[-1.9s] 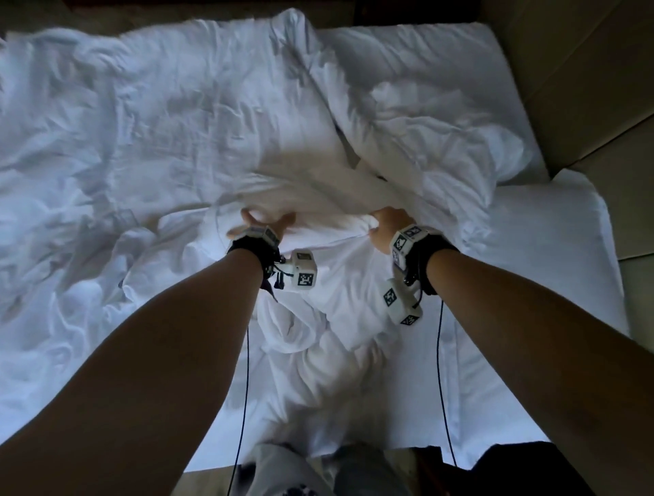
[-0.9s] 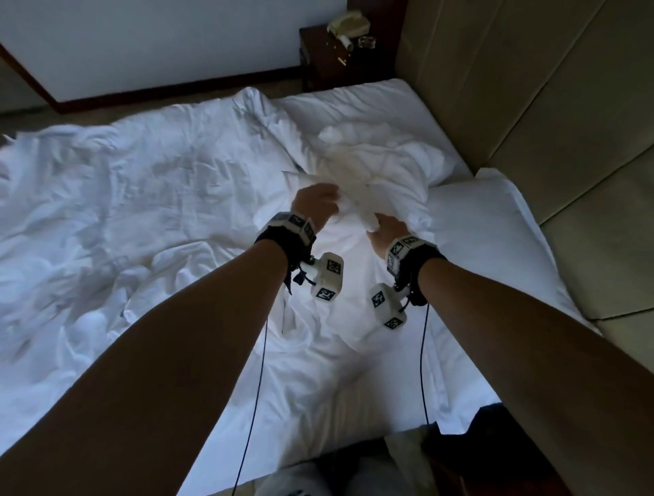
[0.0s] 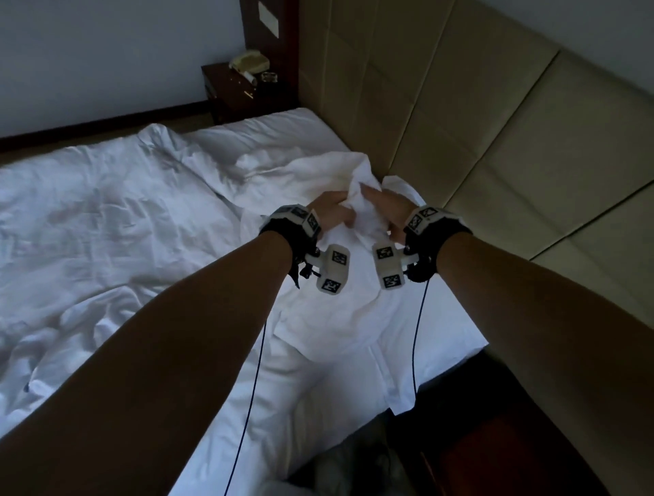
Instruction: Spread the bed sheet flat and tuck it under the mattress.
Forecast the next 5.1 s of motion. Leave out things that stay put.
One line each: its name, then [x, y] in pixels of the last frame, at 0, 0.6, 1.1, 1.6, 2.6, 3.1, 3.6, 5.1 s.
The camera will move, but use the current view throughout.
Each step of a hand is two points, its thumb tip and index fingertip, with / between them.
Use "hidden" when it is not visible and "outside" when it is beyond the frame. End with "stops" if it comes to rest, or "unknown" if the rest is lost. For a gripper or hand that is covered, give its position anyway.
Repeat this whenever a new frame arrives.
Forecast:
white duvet: [153, 256] [285, 247] [336, 250] [311, 223] [353, 202] [363, 197] [201, 229] [201, 229]
left hand: [353, 225]/[361, 216] [452, 238]/[435, 225] [544, 269]/[527, 268] [451, 242]/[438, 226] [499, 227]/[484, 218] [510, 234]/[501, 227] [515, 251]/[502, 229] outside
right hand: [358, 184]/[365, 197] [504, 277]/[493, 258] [542, 282]/[546, 271] [492, 264]/[498, 255] [554, 288]/[556, 283] [543, 292]/[552, 288] [541, 277]/[548, 264] outside

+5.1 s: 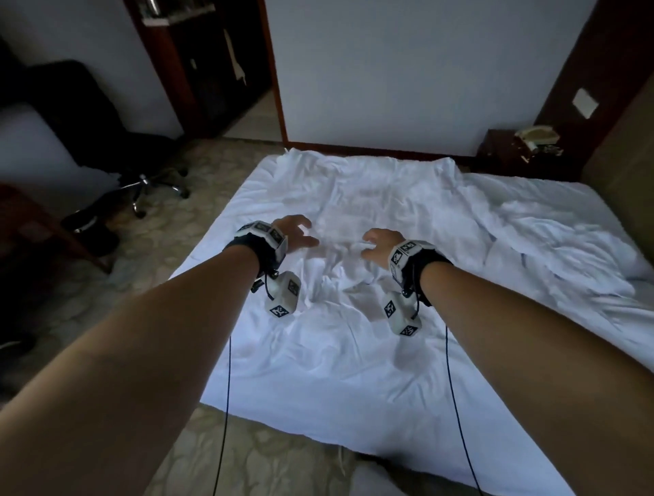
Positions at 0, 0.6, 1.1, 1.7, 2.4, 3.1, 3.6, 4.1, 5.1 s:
white duvet: [450, 240] [450, 240] [450, 240] [450, 240] [316, 210] [225, 222] [178, 202] [143, 196] [73, 211]
left hand: [316, 243]/[308, 229] [233, 231]/[227, 223] [237, 240]/[236, 235] [272, 255]/[270, 244] [243, 225]/[242, 226] [145, 203]/[165, 199] [131, 200]/[151, 190] [139, 229]/[128, 234] [71, 238]/[91, 234]
right hand: [363, 252]/[366, 238] [273, 233]/[279, 226] [269, 249]/[278, 240] [279, 267]/[309, 250] [257, 242]/[272, 233] [178, 230]/[204, 215] [150, 201]/[162, 198] [124, 225]/[146, 218] [12, 299]/[23, 297]

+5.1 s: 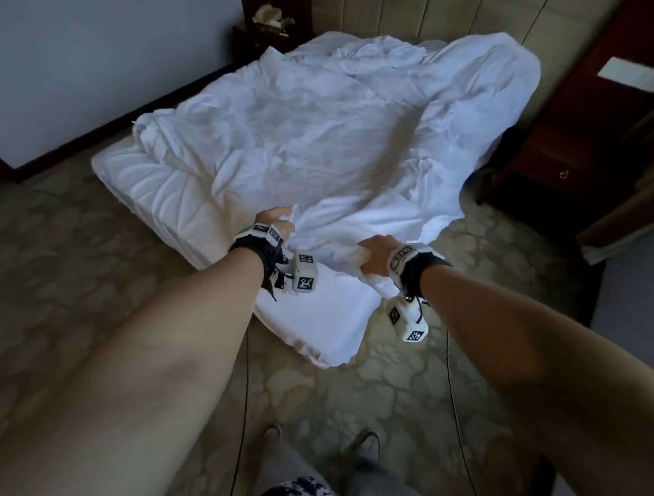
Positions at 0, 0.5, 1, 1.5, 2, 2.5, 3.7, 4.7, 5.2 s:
white duvet: [347, 133] [305, 156] [309, 202] [355, 128] [355, 128] [355, 128] [355, 128] [217, 83] [202, 114]
left hand: [290, 227]/[292, 209] [273, 283]/[283, 275] [271, 323]/[283, 306] [291, 318]/[292, 302] [273, 228]/[275, 209] [144, 135]/[150, 121] [64, 75]/[66, 72] [129, 101]/[143, 95] [138, 131]/[165, 126]
right hand: [368, 274]/[365, 269] [330, 322]/[325, 312] [326, 362]/[320, 350] [334, 364]/[333, 350] [312, 264]/[312, 250] [199, 165]/[210, 153] [111, 89]/[119, 87] [144, 129]/[160, 126] [160, 139]/[170, 137]

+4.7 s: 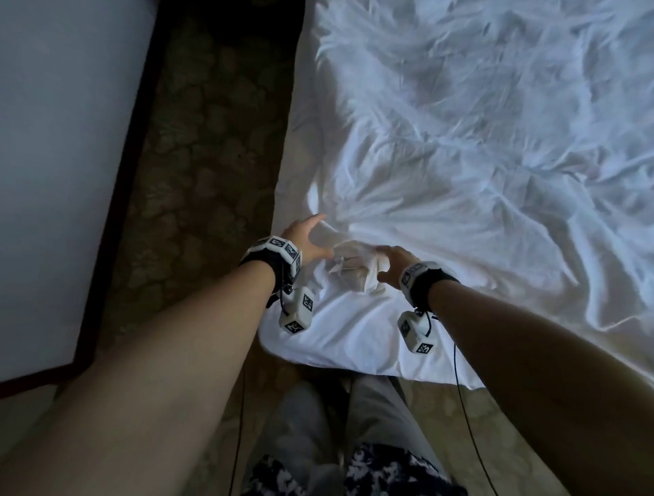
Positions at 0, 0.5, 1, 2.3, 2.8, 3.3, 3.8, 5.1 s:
white duvet: [511, 112] [449, 183] [444, 161] [372, 264] [632, 117] stops
left hand: [334, 253]/[320, 215] [332, 272]/[354, 231] [308, 243]/[316, 245] [238, 332]/[249, 331] [182, 352]/[206, 318] [22, 145]/[42, 101] outside outside
right hand: [376, 277]/[376, 247] [367, 258]/[365, 242] [331, 272]/[337, 266] [256, 370]/[265, 364] [200, 376]/[226, 346] [108, 209]/[142, 174] outside outside

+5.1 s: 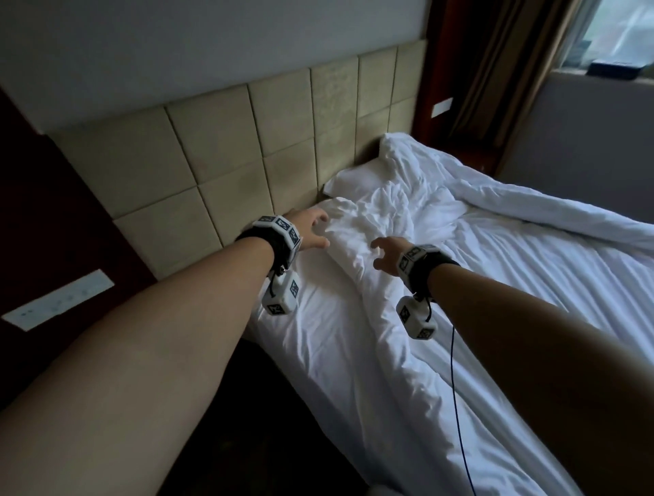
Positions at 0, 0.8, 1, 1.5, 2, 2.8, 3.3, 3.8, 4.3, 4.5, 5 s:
white duvet: [531, 261] [531, 261] [531, 261] [531, 261] [460, 248] [428, 218] [366, 203] [346, 215] [333, 217] [330, 225] [279, 217]
left hand: [330, 244]/[326, 219] [351, 185]/[355, 174] [362, 184]/[366, 178] [374, 208]/[385, 200] [375, 233]/[398, 223] [323, 205]/[328, 209] [258, 208]/[264, 211] [241, 227]/[238, 229] [260, 239]/[252, 225] [262, 245]/[254, 233] [198, 257]/[199, 262]
right hand: [373, 262]/[374, 244] [379, 208]/[385, 201] [385, 213]/[391, 208] [393, 229]/[404, 225] [384, 250]/[400, 243] [347, 219]/[344, 218] [279, 216]/[273, 218] [269, 237]/[268, 236] [274, 231]/[287, 219] [271, 235]/[290, 225] [222, 234]/[226, 226]

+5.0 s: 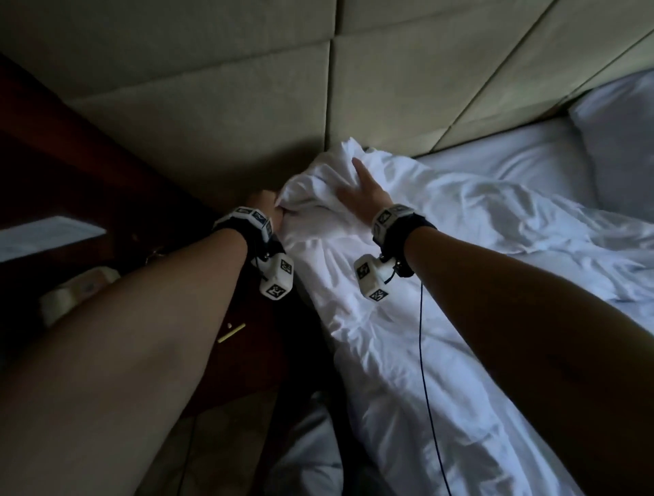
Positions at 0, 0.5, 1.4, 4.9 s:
white duvet: [511, 256] [524, 281] [593, 405] outside
left hand: [279, 204]/[277, 215] [313, 216]/[286, 205] [372, 319]/[331, 306] outside
right hand: [343, 187]/[356, 161] [373, 222]/[392, 201] [435, 404]/[462, 387] outside

